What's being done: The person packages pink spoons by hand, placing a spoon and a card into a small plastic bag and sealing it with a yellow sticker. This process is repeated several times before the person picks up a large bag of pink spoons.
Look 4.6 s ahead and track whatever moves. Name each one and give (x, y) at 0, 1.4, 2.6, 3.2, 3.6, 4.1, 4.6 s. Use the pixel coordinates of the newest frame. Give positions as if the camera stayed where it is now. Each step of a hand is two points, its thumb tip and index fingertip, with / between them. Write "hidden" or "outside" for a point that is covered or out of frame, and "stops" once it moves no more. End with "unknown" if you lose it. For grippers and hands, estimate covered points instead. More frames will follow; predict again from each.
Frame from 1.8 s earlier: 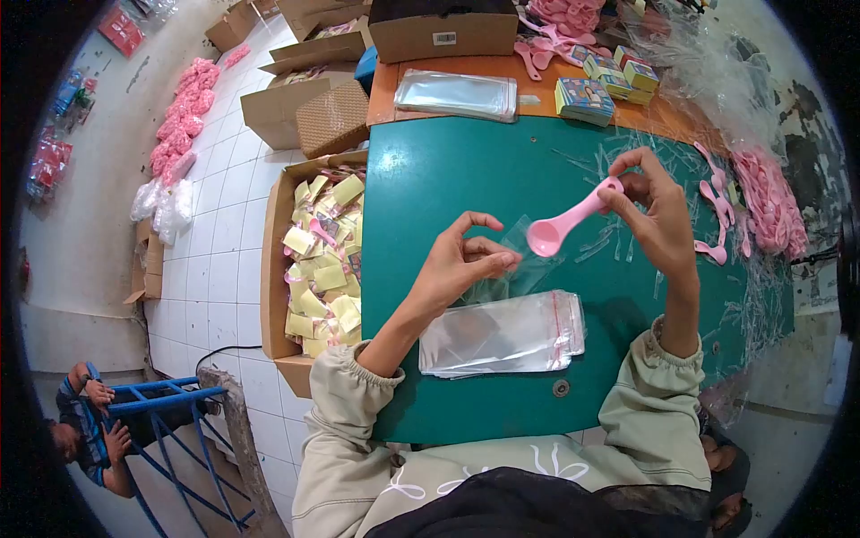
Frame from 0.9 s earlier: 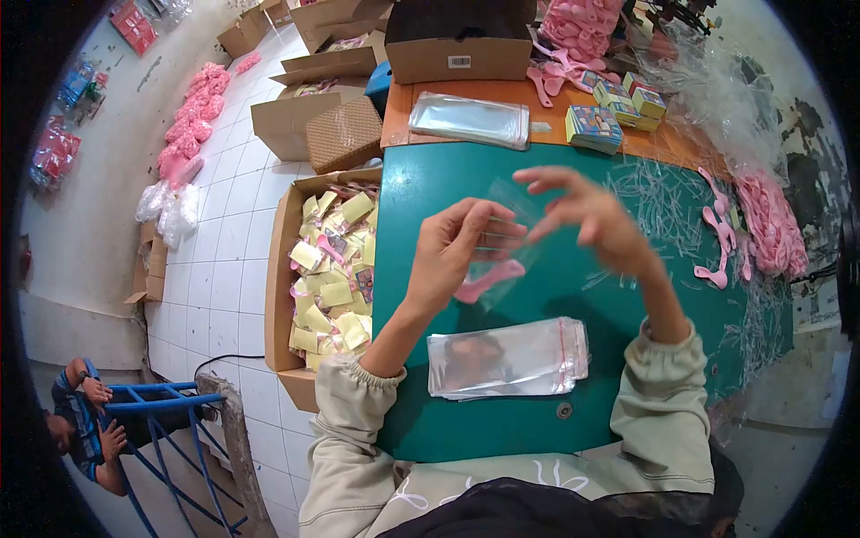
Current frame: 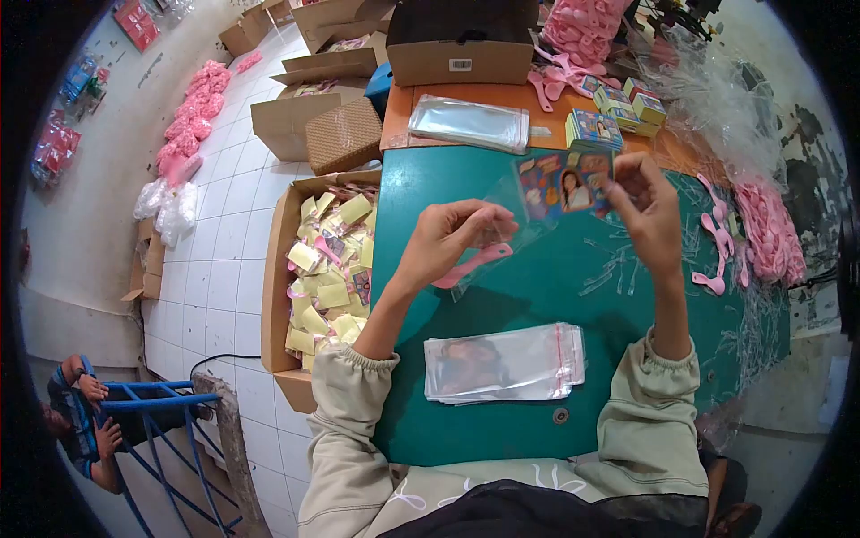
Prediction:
pink plastic spoon: (473, 264) (491, 292) (486, 267) (491, 278) (517, 267) (524, 251) hidden
clear plastic bag: (500, 229) (519, 276) (497, 253) (510, 261) (526, 252) (530, 238) (502, 231)
picture card with yellow back: (566, 184) (530, 271) (501, 240) (510, 249) (522, 243) (522, 231) (500, 211)
left hand: (489, 211)/(507, 218) (516, 263)/(528, 229) (471, 248)/(472, 243) (478, 257)/(479, 250) (482, 259)/(484, 232) (480, 251)/(477, 221) (480, 267)/(476, 235)
right hand: (605, 181)/(607, 174) (560, 265)/(571, 252) (552, 233)/(560, 222) (568, 236)/(559, 228) (550, 251)/(562, 248) (552, 230)/(560, 226) (509, 287)/(508, 270)

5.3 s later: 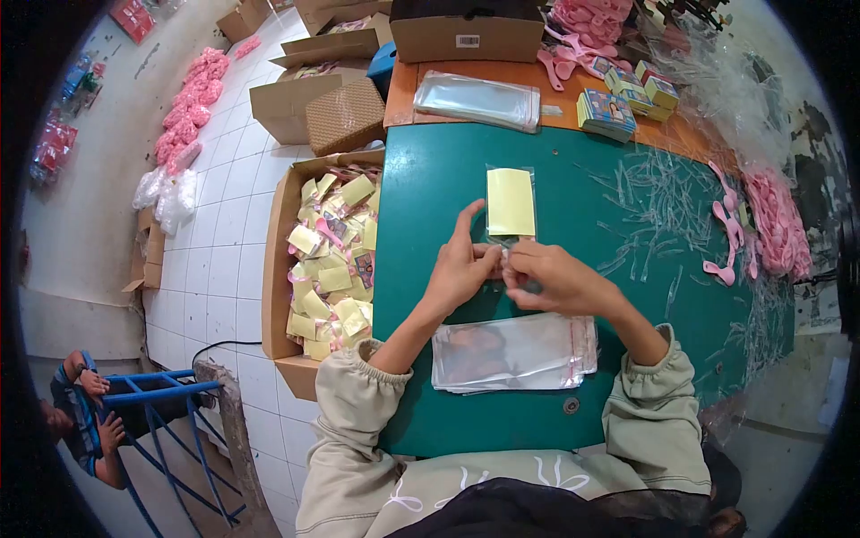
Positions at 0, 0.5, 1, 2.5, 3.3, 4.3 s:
pink plastic spoon: hidden (525, 238) (536, 235) (444, 246) hidden hidden
clear plastic bag: (511, 218) (513, 224) (520, 225) (432, 211) hidden hidden
picture card with yellow back: (509, 202) (511, 200) (516, 199) (431, 202) hidden hidden
pink plastic spoon: (720, 272) (720, 272) (720, 272) (720, 272) (678, 232) (596, 316)
left hand: (493, 247)/(480, 206) (499, 247)/(513, 242) (500, 251)/(501, 226) (413, 241)/(401, 204) (546, 327)/(540, 308) (541, 289)/(537, 282)
right hand: (513, 296)/(518, 286) (654, 203)/(653, 176) (548, 246)/(551, 234) (643, 228)/(638, 213) (700, 207)/(697, 199) (620, 285)/(609, 285)

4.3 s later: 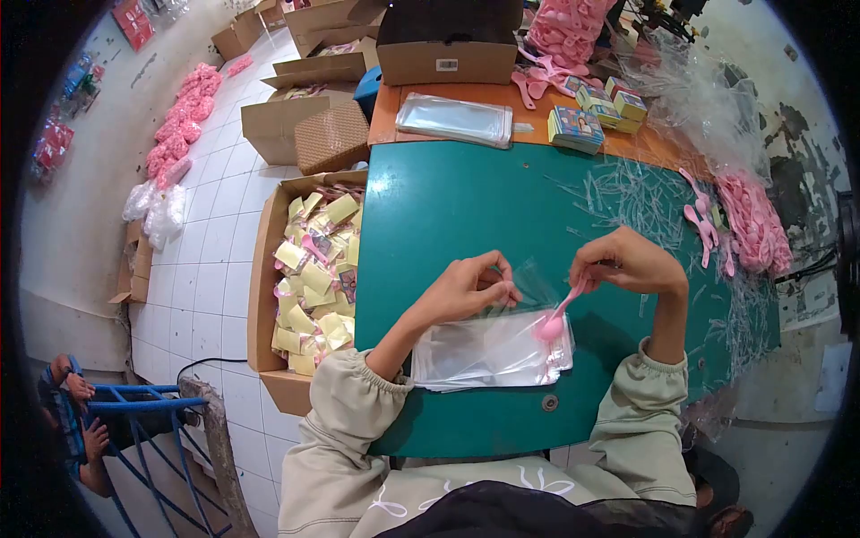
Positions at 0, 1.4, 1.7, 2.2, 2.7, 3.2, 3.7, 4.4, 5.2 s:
pink plastic spoon: (564, 307) (527, 257) (512, 242) (465, 258) (460, 258) (465, 264) (466, 260) (474, 280) (494, 245)
clear plastic bag: (517, 293) (506, 275) (493, 264) (481, 238) (479, 229) (487, 236) (483, 239) (501, 266) (516, 229)
picture card with yellow back: hidden hidden hidden (578, 122) (546, 200) (537, 218) (534, 223) (513, 255) (496, 221)
left hand: (512, 287)/(509, 282) (510, 254)/(516, 248) (510, 220)/(525, 236) (459, 214)/(486, 212) (483, 196)/(500, 206) (483, 217)/(489, 227) (481, 216)/(490, 225) (504, 247)/(516, 210) (466, 239)/(457, 200)
right hand: (586, 278)/(576, 279) (572, 242)/(560, 237) (560, 229)/(539, 223) (592, 115)/(607, 118) (580, 197)/(572, 180) (571, 205)/(564, 199) (570, 205)/(560, 198) (536, 253)/(532, 240) (523, 223)/(533, 227)

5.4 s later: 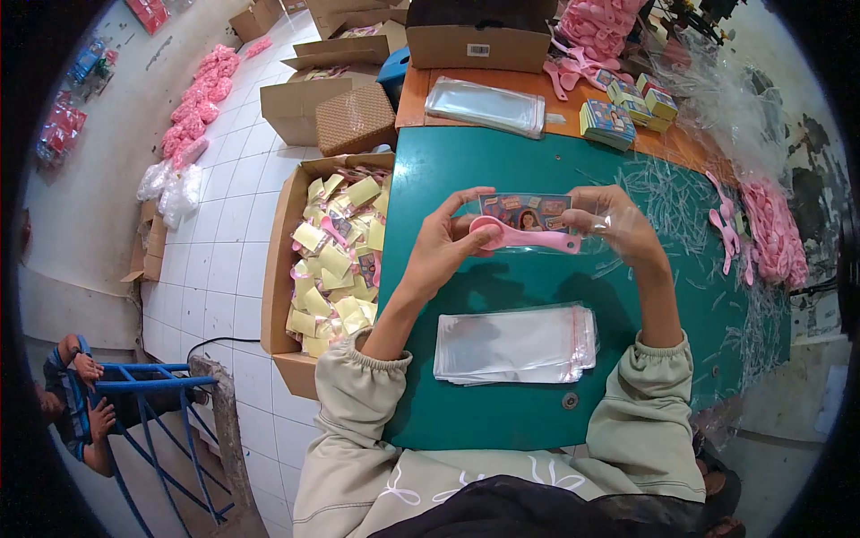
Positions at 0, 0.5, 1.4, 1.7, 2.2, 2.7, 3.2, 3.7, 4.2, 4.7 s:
pink plastic spoon: (524, 238) (526, 241) (524, 247) (521, 246) (525, 241) (519, 252) (516, 253) (359, 257) hidden hidden
clear plastic bag: (540, 222) (510, 224) (507, 226) (509, 234) (513, 232) (504, 220) (505, 220) (346, 227) hidden hidden
picture card with yellow back: (525, 213) (506, 202) (505, 210) (504, 207) (508, 205) (503, 213) (504, 213) (345, 221) hidden hidden
pink plastic spoon: (728, 252) (728, 252) (728, 252) (728, 252) (728, 252) (728, 252) (728, 252) (718, 257) (708, 262) (648, 237)
pink plastic spoon: hidden hidden hidden hidden (723, 192) (723, 192) (723, 192) (708, 201) (697, 207) (667, 212)
pink plastic spoon: hidden hidden hidden hidden (721, 220) (721, 220) (721, 220) (706, 220) (691, 220) (689, 251)
left hand: (498, 230)/(490, 192) (494, 239)/(484, 214) (491, 266)/(475, 216) (493, 267)/(492, 231) (488, 259)/(493, 243) (494, 259)/(486, 256) (487, 248)/(479, 243) (333, 259)/(322, 231) (344, 314)/(339, 310) (337, 312)/(337, 304)
right hand: (560, 220)/(568, 224) (536, 247)/(533, 220) (512, 306)/(520, 293) (656, 198)/(655, 193) (533, 257)/(538, 244) (534, 248)/(534, 249) (530, 242)/(535, 237) (709, 193)/(708, 188) (699, 224)/(699, 221) (722, 186)/(714, 181)

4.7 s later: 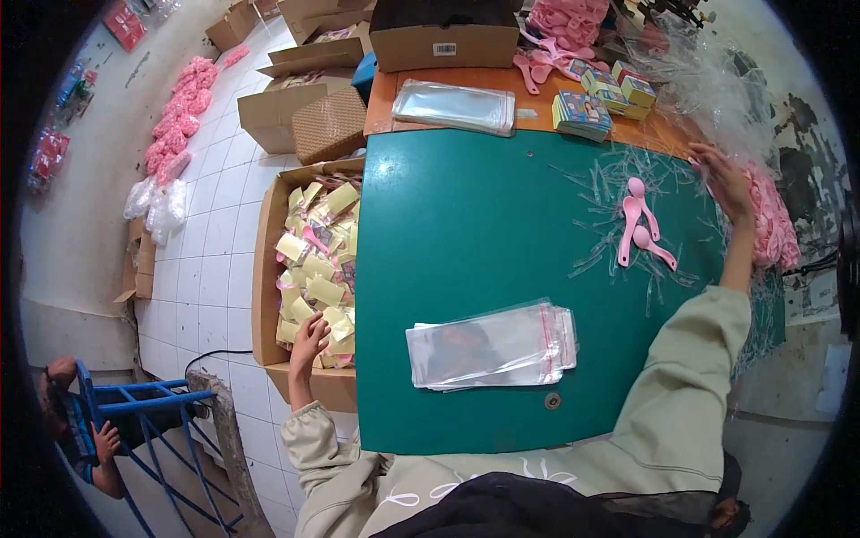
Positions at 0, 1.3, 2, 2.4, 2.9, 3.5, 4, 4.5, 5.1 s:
pink plastic spoon: (628, 230) (578, 271) (569, 202) (532, 220) (732, 178) (607, 191) (541, 234) (525, 253) (473, 242)
clear plastic bag: hidden hidden hidden hidden (496, 323) (511, 282) (499, 278) (512, 268) (474, 222)
left hand: (321, 322)/(321, 314) (511, 271)/(525, 237) (513, 296)/(517, 277) (485, 244)/(483, 222) (517, 312)/(510, 293) (501, 271)/(497, 260) (492, 254)/(495, 240) (496, 247)/(508, 238) (436, 205)/(471, 210)
right hand: (704, 174)/(696, 169) (585, 258)/(578, 286) (577, 231)/(567, 219) (522, 262)/(525, 253) (715, 184)/(722, 168) (634, 190)/(634, 176) (565, 209)/(577, 186) (547, 222)/(566, 205) (654, 122)/(636, 126)

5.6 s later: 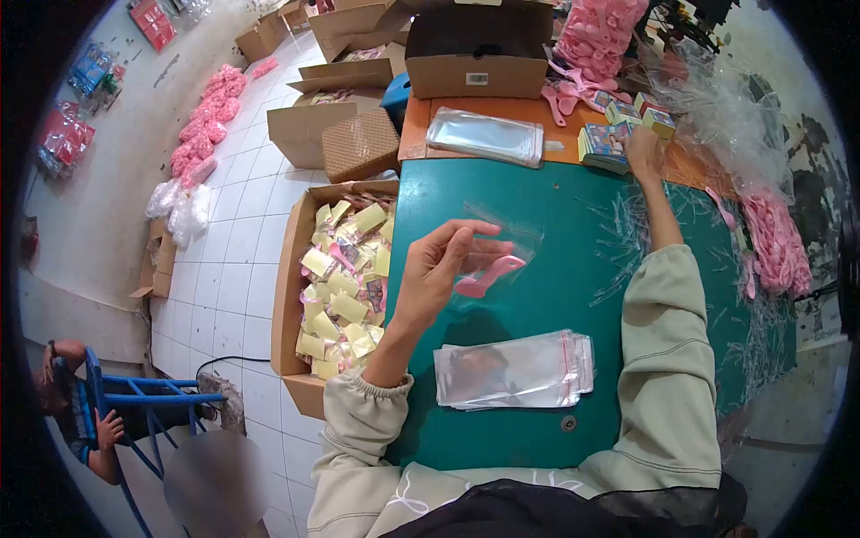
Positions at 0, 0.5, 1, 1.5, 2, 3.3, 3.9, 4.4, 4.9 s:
pink plastic spoon: (489, 276) (479, 275) (514, 316) (510, 278) (508, 274) hidden hidden (514, 278) (523, 277)
clear plastic bag: (494, 252) (502, 259) (524, 306) (538, 266) (529, 263) (503, 235) (505, 248) (502, 260) (508, 260)
picture card with yellow back: (607, 139) (599, 159) (543, 290) (527, 255) (510, 251) (514, 210) (507, 227) (505, 238) (507, 243)
left hand: (466, 227)/(494, 232) (473, 227)/(499, 232) (534, 288)/(544, 245) (485, 269)/(471, 217) (476, 252)/(478, 229) (451, 268)/(454, 250) (479, 268)/(477, 251) (489, 285)/(498, 268) (490, 295)/(500, 287)
right hand: (623, 134)/(632, 140) (634, 163)/(628, 147) (563, 295)/(559, 279) (557, 265)/(578, 265) (558, 271)/(557, 260) (498, 288)/(503, 273) (495, 301)/(500, 293) (647, 243)/(644, 237) (529, 297)/(533, 282)

